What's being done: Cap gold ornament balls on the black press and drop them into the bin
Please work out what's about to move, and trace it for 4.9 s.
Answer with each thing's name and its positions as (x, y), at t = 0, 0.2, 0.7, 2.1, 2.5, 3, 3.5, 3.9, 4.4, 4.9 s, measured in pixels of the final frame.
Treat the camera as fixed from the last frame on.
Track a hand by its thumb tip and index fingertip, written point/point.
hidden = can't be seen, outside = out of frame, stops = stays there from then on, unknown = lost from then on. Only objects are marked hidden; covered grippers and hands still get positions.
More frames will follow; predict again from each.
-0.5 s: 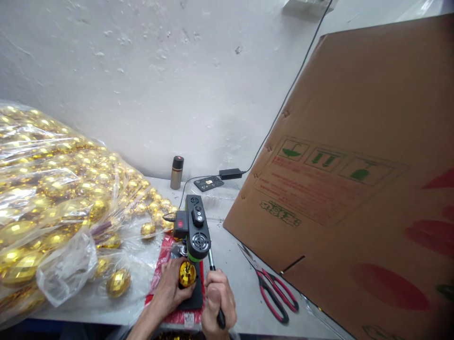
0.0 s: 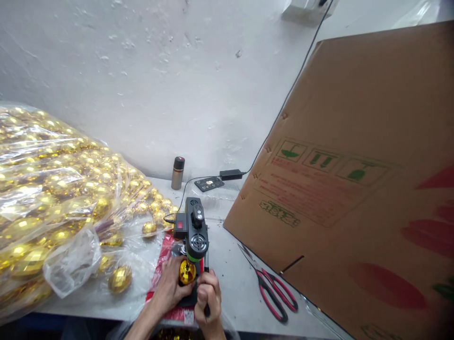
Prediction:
gold ornament ball: (149, 229) (149, 229) (149, 229) (182, 266) (187, 271) (188, 272) (188, 272) (188, 272) (188, 272) (175, 324)
press lever with black grip: (206, 300) (222, 294) (222, 295) (226, 286) (225, 291) (219, 301) (218, 302) (217, 302) (209, 302) (224, 294)
left hand: (190, 281)/(188, 263) (189, 281)/(187, 261) (170, 329)/(174, 299) (187, 268)/(180, 254) (190, 280)/(187, 259) (190, 281)/(188, 261) (190, 280)/(188, 262) (191, 280)/(188, 262) (192, 280)/(188, 260) (175, 268)/(173, 249)
right hand: (208, 291)/(197, 295) (216, 274)/(205, 287) (218, 272)/(205, 285) (219, 261)/(208, 277) (218, 268)/(207, 282) (214, 281)/(203, 294) (213, 283)/(203, 295) (213, 283)/(202, 294) (207, 291)/(198, 297) (215, 269)/(206, 283)

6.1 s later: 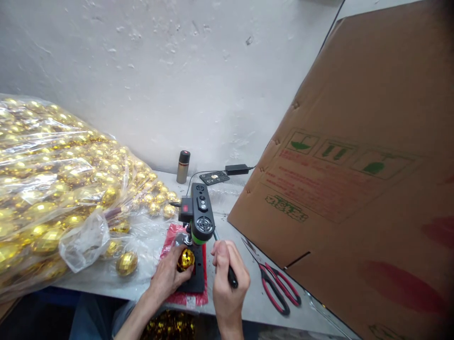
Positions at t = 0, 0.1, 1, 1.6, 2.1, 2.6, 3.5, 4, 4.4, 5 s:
gold ornament ball: hidden hidden (169, 210) (169, 210) (169, 210) (169, 210) (173, 213) (184, 255) (189, 258) (191, 259)
press lever with black grip: (229, 271) (229, 272) (221, 286) (220, 288) (217, 286) (230, 273) (224, 282) (230, 268) (230, 271) (225, 279)
left hand: (189, 267)/(189, 248) (189, 268)/(190, 249) (194, 270)/(194, 254) (194, 269)/(193, 254) (194, 268)/(193, 252) (192, 277)/(191, 256) (180, 210)/(177, 208) (187, 259)/(182, 244) (189, 265)/(187, 248) (195, 267)/(191, 252)
right hand: (222, 246)/(212, 263) (222, 247)/(212, 264) (217, 271)/(206, 281) (216, 274)/(205, 281) (214, 273)/(203, 280) (221, 252)/(210, 264) (220, 258)/(208, 274) (222, 245)/(211, 259) (222, 246)/(212, 264) (219, 258)/(209, 270)

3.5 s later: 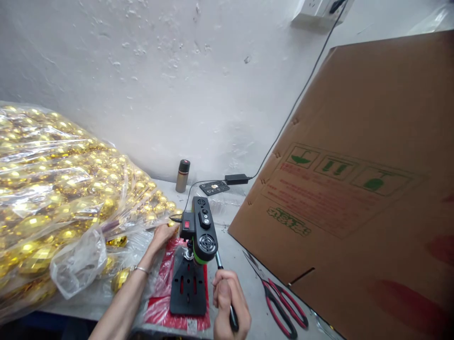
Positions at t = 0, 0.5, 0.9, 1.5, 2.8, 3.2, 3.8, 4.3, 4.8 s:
gold ornament ball: (172, 226) (185, 273) (190, 277) (193, 278) (192, 275) (192, 276) (191, 276) (190, 280) outside
press lever with black grip: (230, 307) (236, 292) (236, 295) (231, 304) (225, 310) (223, 310) (216, 311) (236, 296) (228, 306)
left hand: (179, 221)/(175, 218) (187, 275)/(181, 258) (189, 282)/(186, 263) (195, 284)/(191, 267) (192, 287)/(191, 271) (193, 286)/(191, 269) (194, 285)/(192, 267) (192, 288)/(191, 266) (134, 285)/(120, 270)
right hand: (224, 279)/(211, 297) (227, 265)/(216, 280) (227, 266)/(217, 286) (224, 279)/(213, 293) (221, 293)/(208, 304) (220, 294)/(207, 302) (216, 297)/(204, 303) (223, 271)/(214, 285) (221, 280)/(212, 293)

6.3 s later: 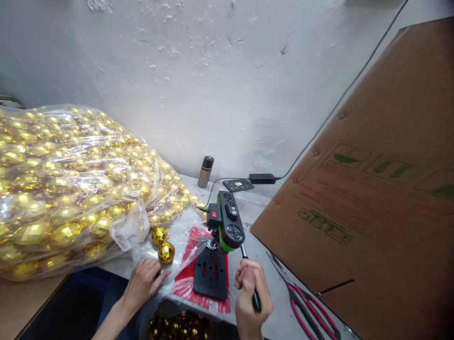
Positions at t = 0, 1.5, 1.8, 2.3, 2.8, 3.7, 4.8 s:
gold ornament ball: (166, 253) (194, 259) (200, 259) (211, 264) stops
press lever with black grip: (253, 292) (262, 285) (261, 284) (263, 286) (256, 292) (250, 297) (236, 294)
left hand: (166, 268)/(159, 279) (196, 249)/(195, 250) (206, 259)/(201, 251) (213, 272)/(211, 252) (211, 275)/(212, 256) stops
right hand: (245, 269)/(237, 282) (254, 259)/(242, 272) (253, 258)/(242, 270) (254, 258)/(242, 271) (250, 270)/(239, 281) (246, 279)/(234, 288) (237, 285)/(226, 290)

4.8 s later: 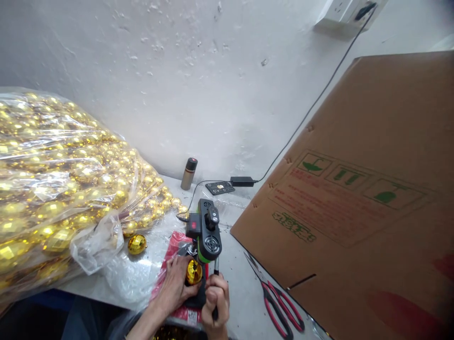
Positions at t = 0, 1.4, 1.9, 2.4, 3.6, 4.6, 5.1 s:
gold ornament ball: (137, 245) (188, 265) (192, 271) (194, 272) (194, 271) (192, 278) hidden
press lever with black grip: (215, 303) (244, 291) (241, 296) (236, 301) (227, 307) (242, 293) (234, 302)
left hand: (194, 282)/(195, 261) (189, 270)/(185, 253) (193, 277)/(191, 258) (193, 279)/(192, 260) (193, 279)/(192, 261) (191, 290)/(191, 268) (166, 282)/(169, 260)
right hand: (216, 294)/(205, 299) (236, 262)/(223, 278) (233, 267)/(221, 281) (229, 276)/(218, 286) (223, 287)/(211, 295) (233, 267)/(223, 283) (228, 273)/(216, 287)

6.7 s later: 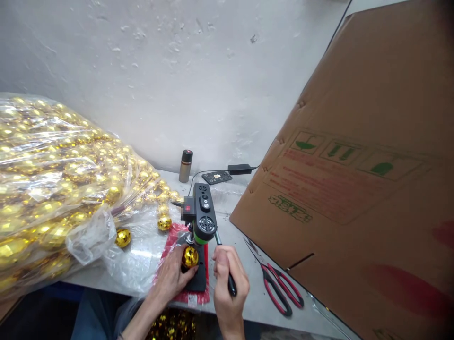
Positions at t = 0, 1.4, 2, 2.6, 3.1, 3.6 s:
gold ornament ball: (165, 223) (165, 223) (165, 223) (165, 223) (163, 221) (166, 247)
press lever with black grip: (229, 278) (221, 287) (221, 287) (230, 276) (226, 279) (227, 279)
left hand: (192, 266)/(189, 246) (194, 270)/(193, 252) (194, 270)/(194, 252) (191, 275)/(191, 254) (167, 229)/(168, 216) (169, 238)/(169, 235)
right hand: (221, 253)/(211, 266) (218, 271)/(206, 280) (217, 272)/(206, 281) (218, 257)/(210, 266) stops

